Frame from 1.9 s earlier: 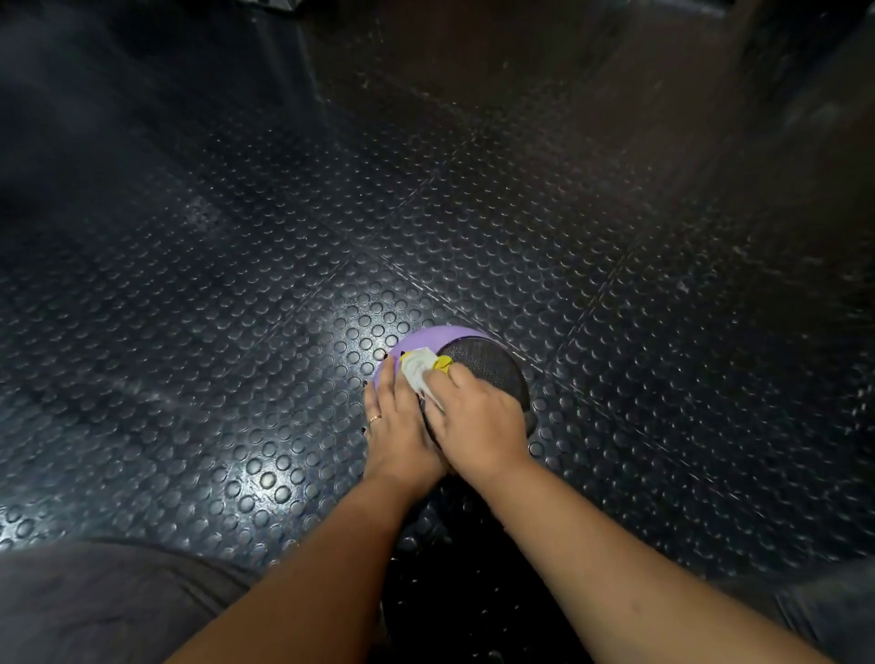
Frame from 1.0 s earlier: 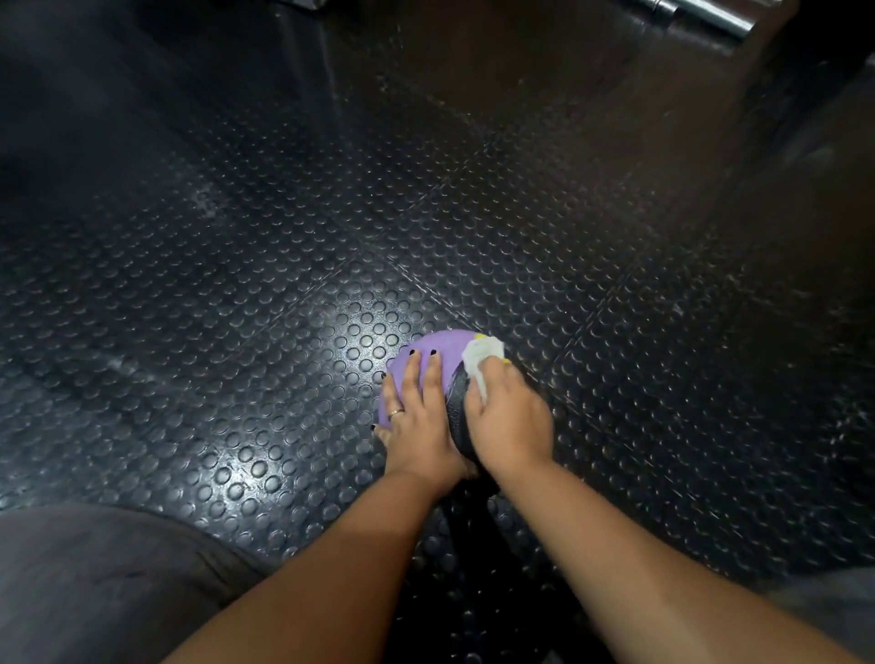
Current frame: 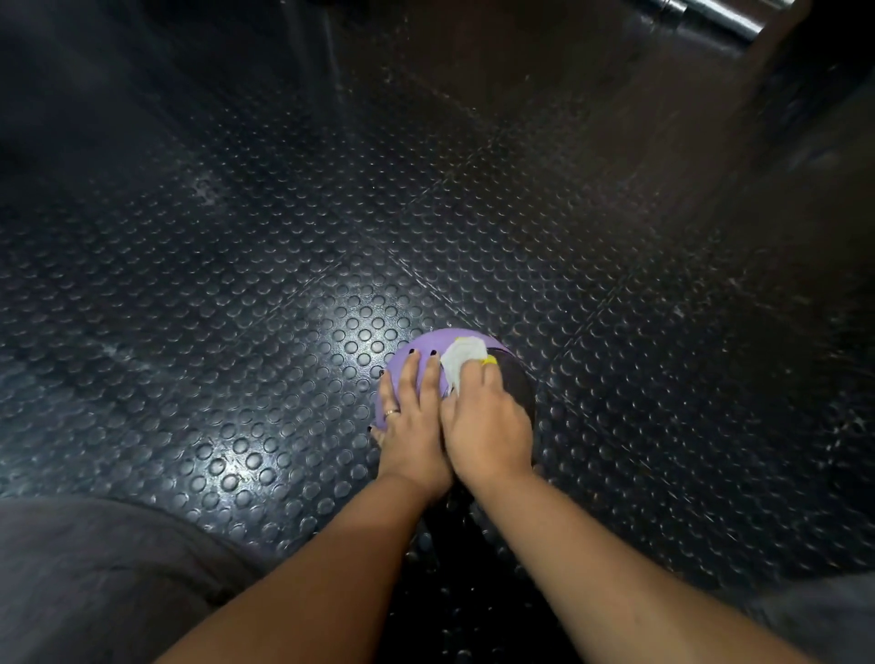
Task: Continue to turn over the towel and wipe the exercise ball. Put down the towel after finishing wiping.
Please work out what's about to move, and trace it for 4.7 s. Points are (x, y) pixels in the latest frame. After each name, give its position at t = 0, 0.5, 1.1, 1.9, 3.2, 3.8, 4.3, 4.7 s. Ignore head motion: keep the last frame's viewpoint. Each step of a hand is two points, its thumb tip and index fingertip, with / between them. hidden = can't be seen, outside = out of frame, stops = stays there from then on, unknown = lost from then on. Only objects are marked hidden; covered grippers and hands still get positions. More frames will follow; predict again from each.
purple and black medicine ball: (455, 404) (456, 398) (454, 400) (446, 403) (426, 403) (401, 416) (403, 407) (406, 388)
grey, white and yellow towel: (466, 361) (484, 325) (487, 345) (461, 345) (585, 401) (568, 443) (535, 371) (450, 355)
left hand: (467, 421)/(430, 353) (486, 475)/(434, 350) (484, 459)/(435, 347) (475, 478)/(408, 360) (434, 451)/(400, 350) (418, 461)/(359, 365) (416, 457)/(360, 352) (423, 457)/(360, 334)
right hand: (451, 387)/(463, 376) (496, 323)/(495, 317) (472, 368)/(484, 345) (468, 338)/(472, 327) (626, 385)/(586, 375) (610, 387)/(568, 398) (558, 406)/(561, 366) (442, 431)/(439, 353)

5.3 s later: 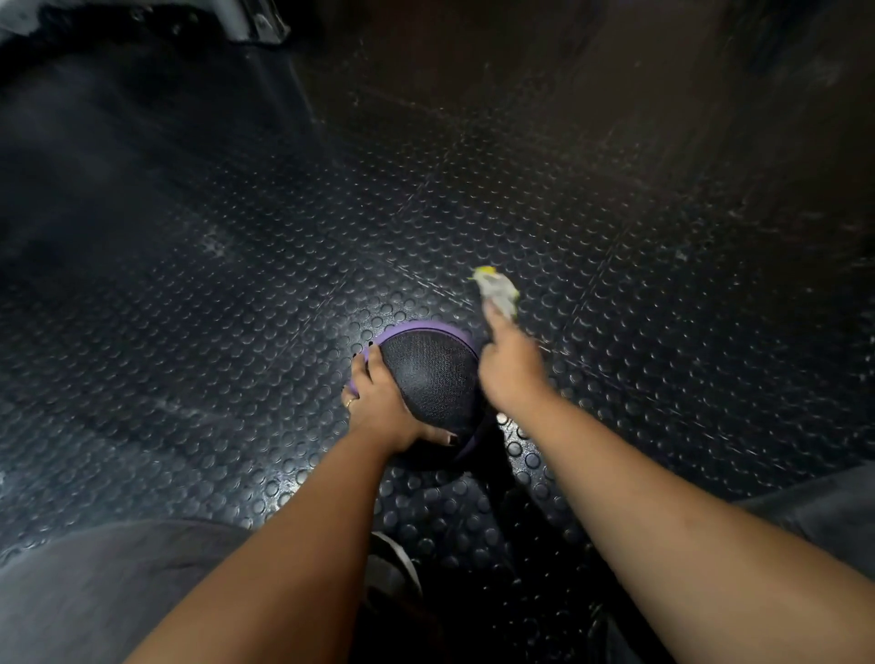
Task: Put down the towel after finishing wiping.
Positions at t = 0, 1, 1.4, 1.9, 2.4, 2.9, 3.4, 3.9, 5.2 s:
grey, white and yellow towel: (496, 298) (434, 346) (432, 337) (452, 341) (528, 390) (555, 347) (508, 389) (468, 349) (446, 390)
right hand: (496, 344)/(488, 293) (466, 416)/(427, 348) (433, 361)/(416, 321) (480, 391)/(445, 348) (532, 338)/(533, 349) (567, 307)/(550, 289) (495, 350)/(507, 332) (463, 363)/(457, 345) (455, 410)/(439, 392)

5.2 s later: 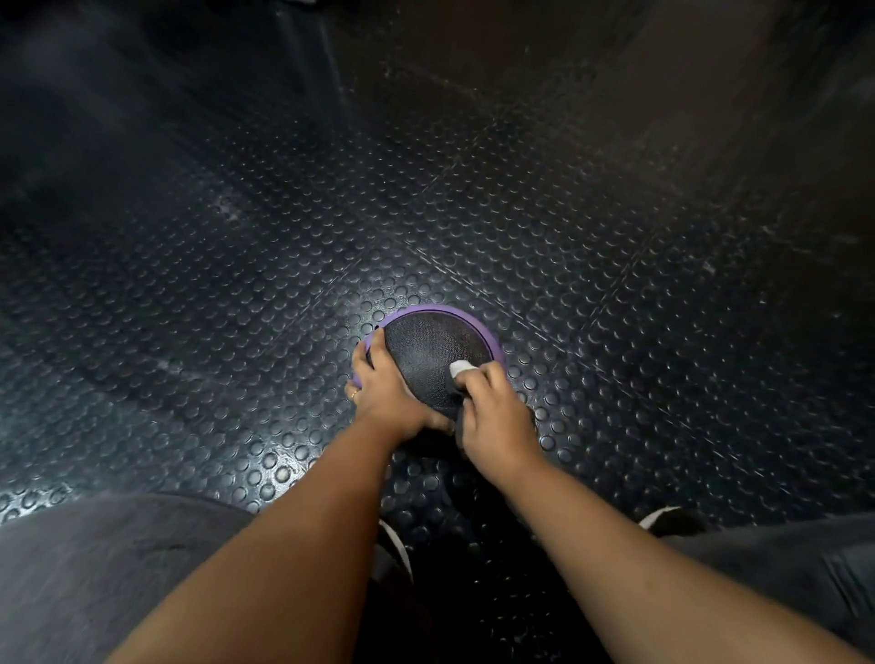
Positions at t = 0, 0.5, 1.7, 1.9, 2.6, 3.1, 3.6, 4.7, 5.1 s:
purple and black medicine ball: (428, 375) (432, 375) (409, 376) (408, 380) (429, 412) (443, 422) (460, 424) (480, 437) (477, 436)
grey, white and yellow towel: (462, 381) (455, 316) (449, 326) (475, 402) (507, 347) (494, 356) (522, 397) (534, 400) (528, 408)
left hand: (454, 424)/(378, 328) (469, 420)/(409, 324) (423, 433)/(346, 343) (425, 437)/(348, 342) (460, 397)/(353, 400) (488, 450)/(377, 404) (495, 480)/(397, 390) (493, 528)/(439, 396) (494, 524)/(433, 393)
right hand: (469, 402)/(454, 381) (448, 330)/(447, 308) (438, 338)/(443, 317) (488, 372)/(481, 365) (520, 307)/(509, 293) (494, 352)/(487, 342) (526, 373)/(503, 364) (515, 367)/(507, 389) (517, 358)/(502, 386)

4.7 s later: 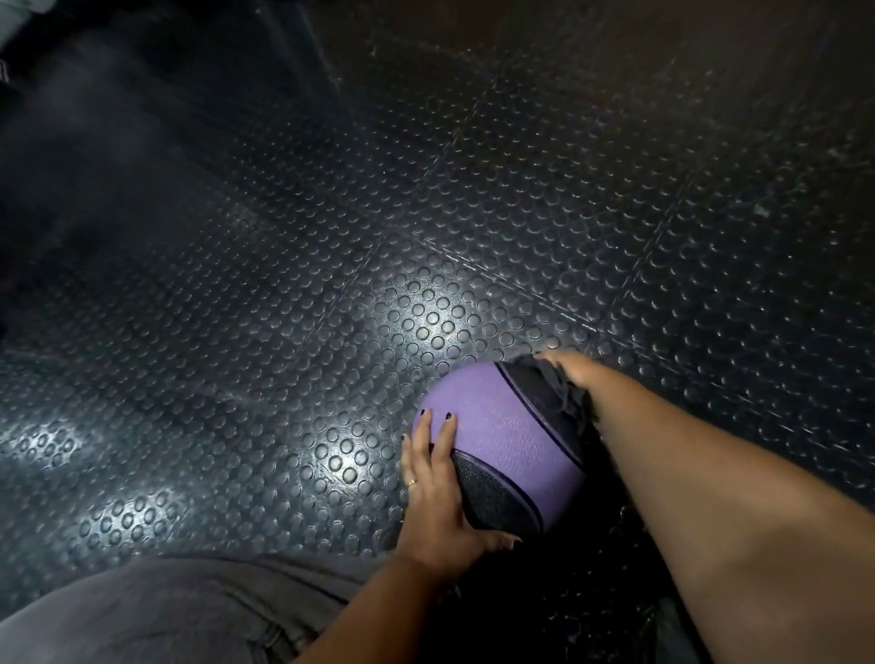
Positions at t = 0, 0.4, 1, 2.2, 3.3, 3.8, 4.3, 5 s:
purple and black medicine ball: (500, 448) (496, 448) (464, 436) (453, 433) (449, 412) (475, 417) (467, 425) (472, 430)
grey, white and yellow towel: (563, 393) (555, 405) (558, 329) (506, 388) (468, 361) (516, 360) (491, 375) (478, 395)
left hand: (525, 544)/(451, 409) (525, 541)/(445, 407) (427, 499)/(386, 388) (406, 406)/(386, 414) (408, 400)/(392, 383) (450, 407)/(431, 379) (436, 392)/(431, 356) (409, 420)/(396, 421)
right hand: (538, 359)/(533, 383) (538, 352)/(526, 382) (606, 286)/(571, 290) (470, 347)/(467, 382) (443, 353)/(440, 338) (493, 334)/(489, 360) (491, 433)/(454, 398) (465, 424)/(426, 398)

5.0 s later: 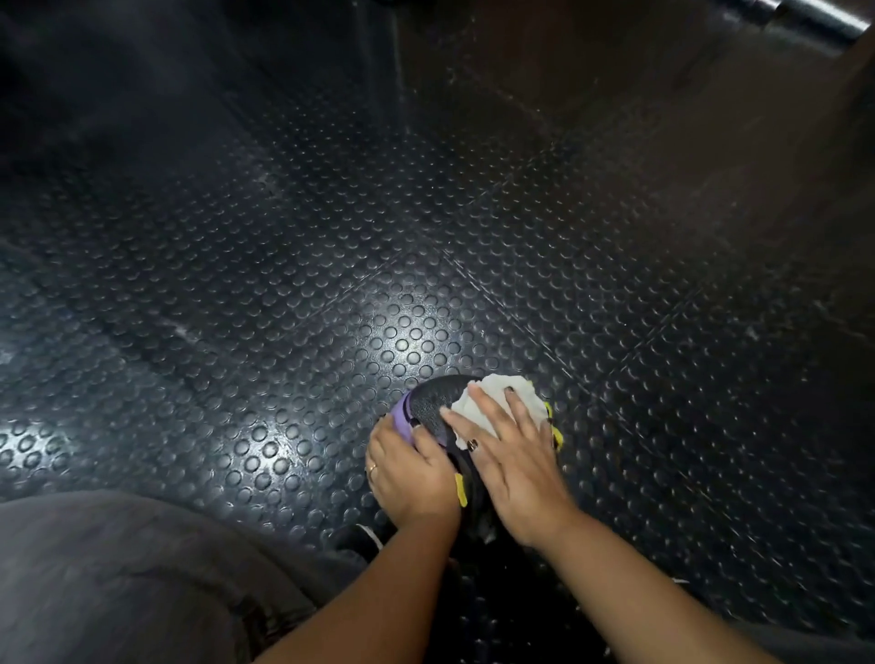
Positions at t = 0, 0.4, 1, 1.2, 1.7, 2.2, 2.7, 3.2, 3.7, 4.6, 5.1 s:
purple and black medicine ball: (468, 452) (468, 452) (487, 448) (483, 449) (484, 450) (503, 468) (509, 486) (515, 511) (513, 502) (553, 539) (557, 551)
grey, white and yellow towel: (498, 418) (464, 424) (556, 434) (544, 419) (502, 399) (546, 420) (563, 491) (554, 466) (524, 430) (558, 464) (585, 454)
left hand: (413, 424)/(393, 422) (416, 430)/(393, 422) (429, 411)/(414, 391) (419, 408)/(412, 390) (437, 403)/(432, 383) (467, 436)/(463, 406) (497, 441)/(489, 409) (442, 498)/(429, 512) (440, 469)/(430, 484) (599, 538)/(509, 428) (621, 587)/(495, 452)
right hand: (479, 442)/(445, 407) (411, 394)/(395, 386) (534, 397)/(519, 424) (524, 389)/(518, 405) (464, 418)/(450, 383) (525, 385)/(519, 412) (599, 448)/(572, 470) (524, 504)/(503, 457) (498, 393)/(502, 421) (562, 440)/(549, 441) (584, 442)/(568, 445)

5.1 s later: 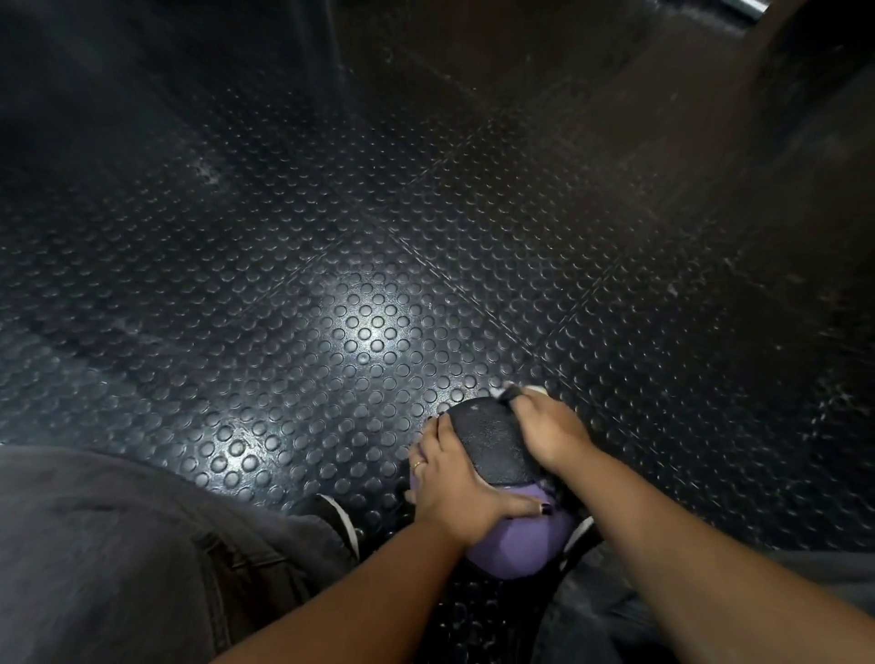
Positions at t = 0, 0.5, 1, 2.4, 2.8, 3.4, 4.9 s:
purple and black medicine ball: (495, 486) (507, 496) (476, 476) hidden (467, 391) (469, 394) (456, 384)
grey, white and yellow towel: (520, 401) (505, 433) (553, 507) (456, 361) (490, 359) (495, 325) (522, 323)
left hand: (547, 506)/(439, 408) (528, 527)/(455, 401) (471, 490)/(434, 404) unknown
right hand: (517, 390)/(505, 396) (481, 384)/(484, 405) (550, 461)/(521, 483) (395, 389)/(396, 349) (480, 304)/(480, 329) (463, 325)/(449, 316) (542, 279)/(522, 290)

